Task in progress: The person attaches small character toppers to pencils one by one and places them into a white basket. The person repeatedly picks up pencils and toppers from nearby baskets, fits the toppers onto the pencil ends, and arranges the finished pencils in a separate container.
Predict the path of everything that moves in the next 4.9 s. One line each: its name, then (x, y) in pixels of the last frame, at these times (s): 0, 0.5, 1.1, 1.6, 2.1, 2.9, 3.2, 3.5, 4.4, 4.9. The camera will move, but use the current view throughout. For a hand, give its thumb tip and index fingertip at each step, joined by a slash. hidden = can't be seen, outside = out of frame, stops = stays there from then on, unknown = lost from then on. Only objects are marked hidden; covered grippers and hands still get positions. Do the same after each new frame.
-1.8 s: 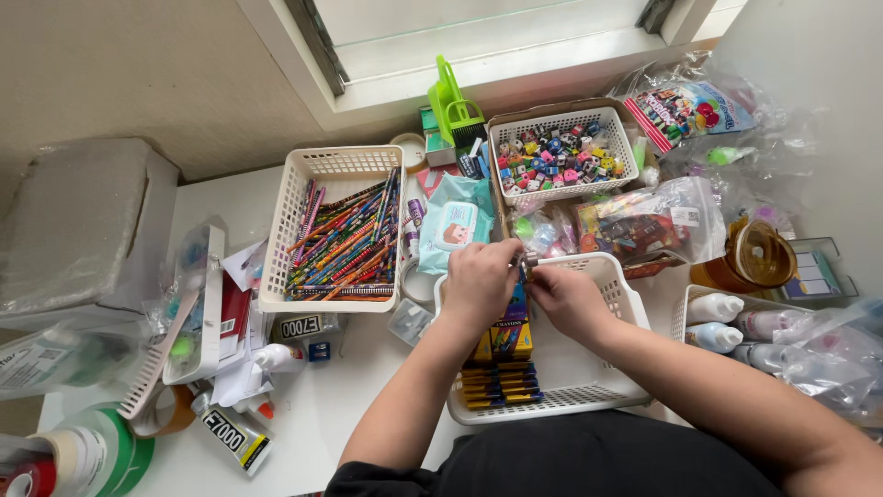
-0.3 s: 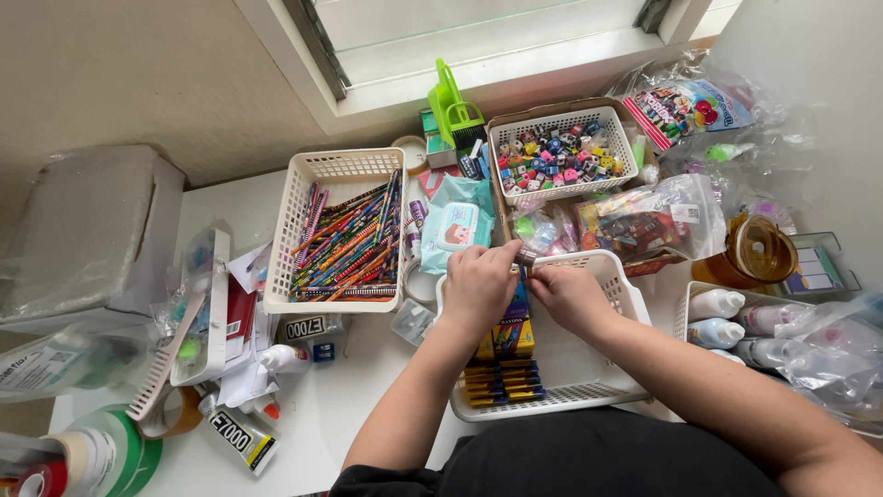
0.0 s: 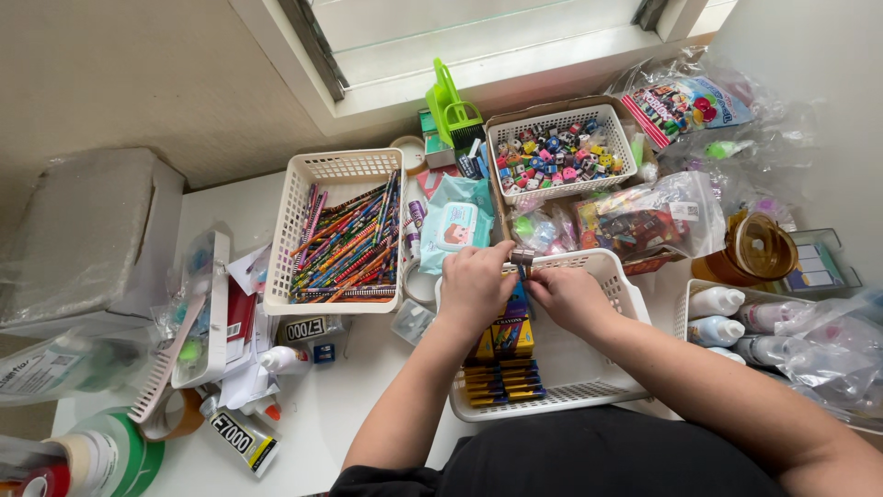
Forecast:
blue pencil with brown topper: (524, 273) (528, 286) stops
green patterned pencil: hidden hidden hidden hidden (377, 220) (494, 199) (502, 224) (497, 230) (609, 289) (609, 301)
pink character topper: hidden hidden hidden (569, 177) (560, 160) (546, 235) (563, 267) (566, 270) (673, 241) (678, 258)
left hand: (512, 277)/(510, 245) (509, 274)/(501, 247) (401, 272)/(394, 256) (362, 251)/(350, 241) (384, 228)/(376, 227) (543, 248)/(522, 242) (555, 251)/(522, 262) (551, 258)/(525, 273) (579, 307)/(570, 339) (581, 319)/(558, 341)
right hand: (531, 283)/(531, 283) (530, 287)/(534, 282) (575, 202)/(569, 194) (571, 180)/(565, 175) (560, 162)/(561, 143) (568, 210)/(551, 222) (578, 264)/(561, 252) (583, 274)/(571, 252) (696, 252)/(686, 224) (690, 273)/(687, 251)

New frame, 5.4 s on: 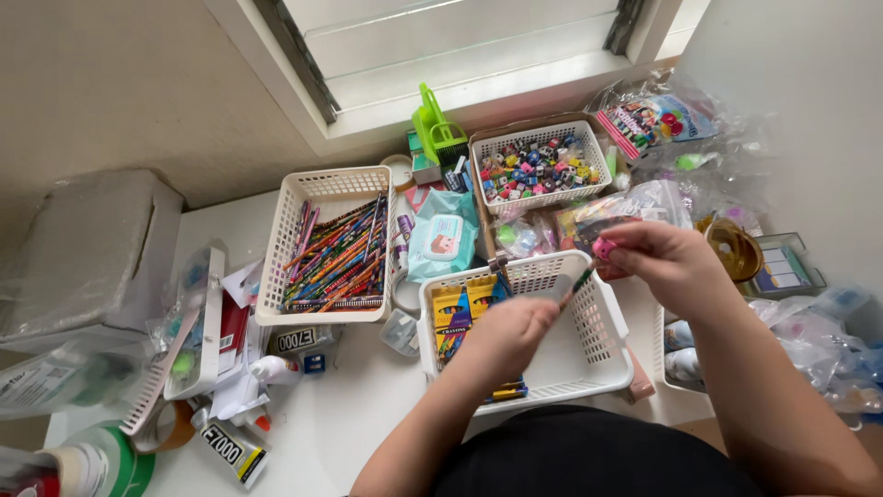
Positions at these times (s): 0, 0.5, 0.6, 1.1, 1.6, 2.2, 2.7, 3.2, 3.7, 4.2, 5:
green patterned pencil: (570, 294) (556, 315) (551, 308) (570, 340) (562, 284) (613, 217) (570, 343) (563, 335) (564, 341) stops
pink character topper: (603, 248) (556, 267) (549, 270) (565, 253) (582, 236) (611, 166) (580, 225) (554, 276) stops
left hand: (555, 305)/(554, 321) (463, 289)/(469, 277) (467, 289)/(468, 274) (516, 266)/(491, 230) (502, 245)/(489, 235) (404, 273)/(405, 266) (383, 288)/(380, 280) (371, 305)/(369, 295) (367, 305)/(366, 296) stops
right hand: (611, 257)/(603, 240) (554, 275)/(547, 264) (550, 274)/(541, 267) (553, 295)/(549, 289) (589, 243)/(580, 231) (614, 161)/(609, 156) (564, 292)/(556, 287) (564, 286)/(560, 277) (538, 309)/(540, 302) (535, 295)/(537, 296) (715, 182)/(736, 198)

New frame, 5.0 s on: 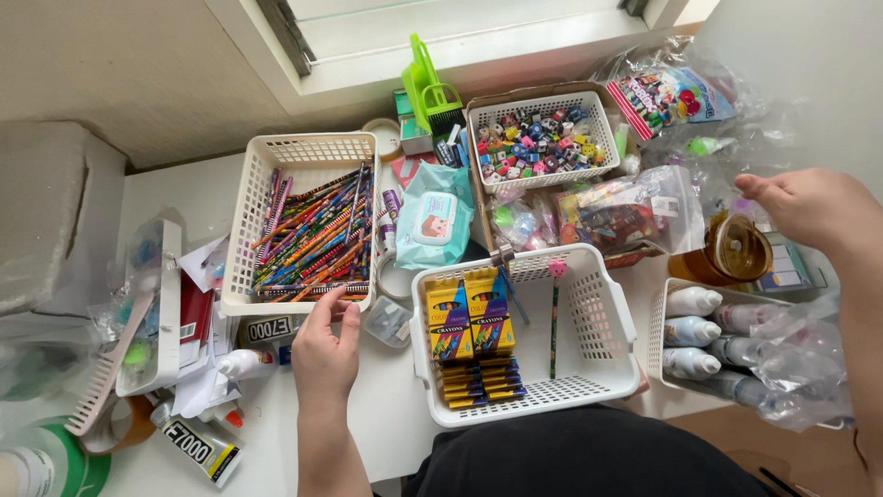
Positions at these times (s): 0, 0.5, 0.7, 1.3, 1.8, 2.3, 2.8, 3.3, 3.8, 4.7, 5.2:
dark blue patterned pencil: hidden hidden hidden (354, 202) (325, 179) (438, 152) (490, 163) (641, 229) (618, 222) (640, 257) (609, 246)
pink character topper: hidden hidden hidden (525, 175) (532, 168) (484, 178) (539, 244) (607, 273) (622, 296) (639, 324) (626, 311)
left hand: (352, 309)/(345, 291) (351, 277)/(342, 264) (330, 260)/(322, 249) (349, 220)/(346, 210) (339, 221)/(341, 214) (463, 195)/(458, 187) (514, 212)/(527, 222) (614, 283)/(618, 287) (605, 280)/(616, 309) (630, 303)/(632, 327) (615, 294)/(621, 315)
right hand: (739, 177)/(754, 194) (573, 180)/(561, 171) (529, 168)/(528, 160) (532, 170)/(540, 166) (531, 169)/(535, 167) (493, 177)/(483, 165) (557, 247)/(557, 231) (620, 259)/(609, 256) (639, 291)/(617, 281) (729, 238)/(673, 191) (755, 298)/(783, 186)

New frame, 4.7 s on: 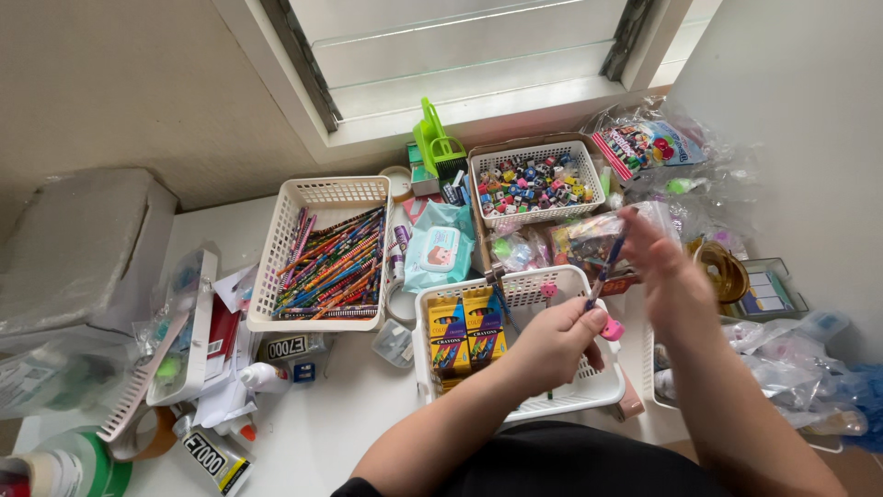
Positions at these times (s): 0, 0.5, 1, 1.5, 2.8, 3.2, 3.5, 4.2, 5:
dark blue patterned pencil: (607, 269) (579, 260) (548, 246) (561, 243) (616, 293) (606, 297) (552, 315) (567, 350) (568, 350)
pink character topper: (611, 329) (598, 316) (589, 296) (595, 322) (679, 247) (655, 253) (575, 279) (560, 294) (560, 289)
left hand: (601, 309)/(606, 332) (587, 301)/(594, 320) (578, 292)/(580, 303) (605, 299)/(598, 295) (585, 323)/(572, 343) (582, 323)/(566, 344) (535, 300)/(538, 305) (461, 299)/(471, 299) (345, 270)/(345, 267)
right hand: (663, 242)/(626, 212) (686, 287)/(697, 198) (585, 315)/(580, 288) (604, 310)/(593, 300) (692, 255)/(695, 244) (666, 260)/(666, 248) (585, 285)/(580, 272) (557, 300)/(559, 287) (552, 197)/(544, 189)

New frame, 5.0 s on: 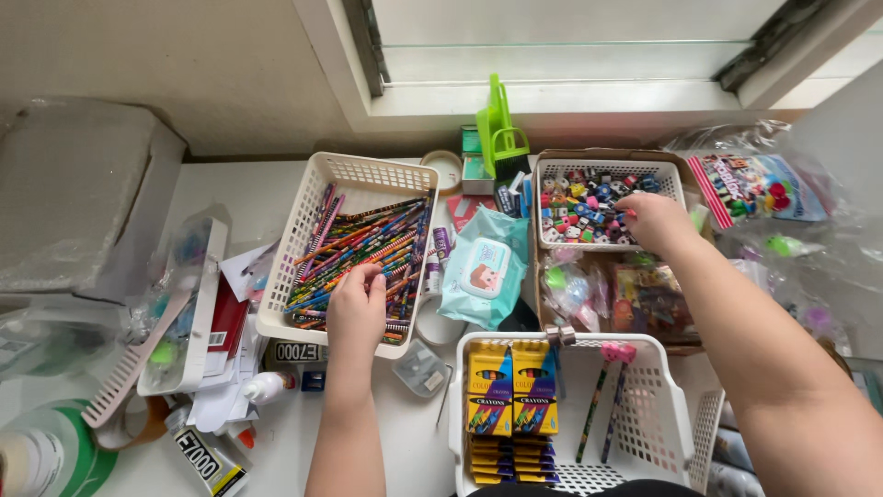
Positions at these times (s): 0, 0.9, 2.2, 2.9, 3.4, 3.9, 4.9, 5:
purple pencil: hidden (416, 244) (633, 401) (682, 442) (662, 426) (646, 414) (687, 467) (681, 459)
pink bear-face topper: hidden hidden (692, 365) (741, 412) (715, 367) (689, 356) (750, 418) (737, 405)
left hand: (379, 278)/(379, 272) (414, 261)/(407, 256) (616, 428)/(623, 412) (674, 467)/(671, 445) (635, 434)/(653, 429) (632, 417)/(633, 428) (679, 467)/(681, 482) (680, 468)/(679, 485)
right hand: (626, 218)/(617, 206) (594, 212)/(591, 205) (700, 377)/(685, 339) (730, 403)/(716, 396) outside/(609, 411) outside (822, 435)/(746, 397) (719, 416)/(739, 398)

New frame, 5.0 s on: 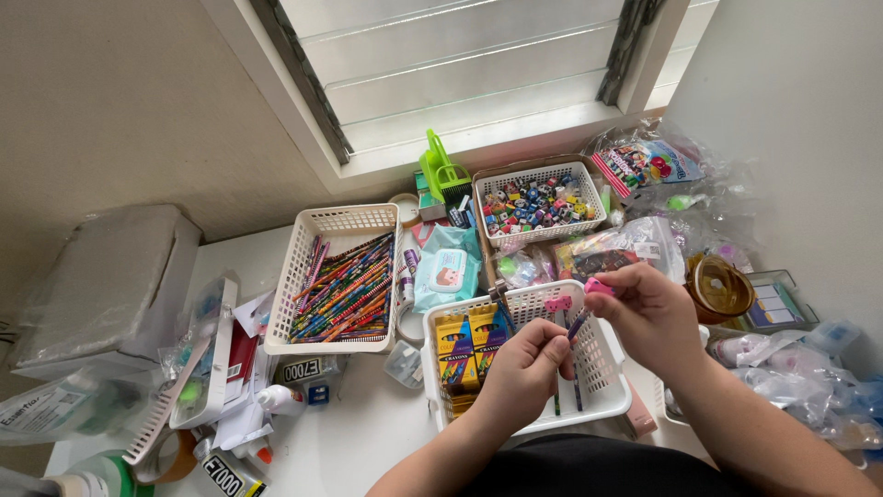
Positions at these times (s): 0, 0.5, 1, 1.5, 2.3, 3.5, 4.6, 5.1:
green patterned pencil: (556, 392) (556, 392) (556, 392) (556, 392) (556, 392) (557, 354) stops
dark blue patterned pencil: (574, 373) (574, 373) (574, 373) (574, 373) (574, 373) (547, 341) (555, 342) (554, 338)
purple pencil: (568, 338) (572, 368) (590, 360) (568, 347) (561, 353) (571, 357) (572, 358) (577, 361)
pink bear-face topper: (597, 290) (608, 305) (634, 323) (621, 328) (562, 311) (573, 311) hidden hidden
left hand: (565, 341)/(567, 353) (572, 350)/(586, 370) (583, 359)/(594, 374) (568, 354)/(559, 354) (520, 324)/(524, 314) (554, 343)/(558, 329) (558, 346)/(553, 318) (562, 348)/(547, 317)
right hand: (588, 301)/(599, 285) (654, 296)/(621, 298) (686, 294)/(628, 313) (610, 328)/(604, 317) (565, 319)/(560, 303) (587, 318)/(585, 306) (576, 312)/(584, 305) (578, 317)/(592, 315)

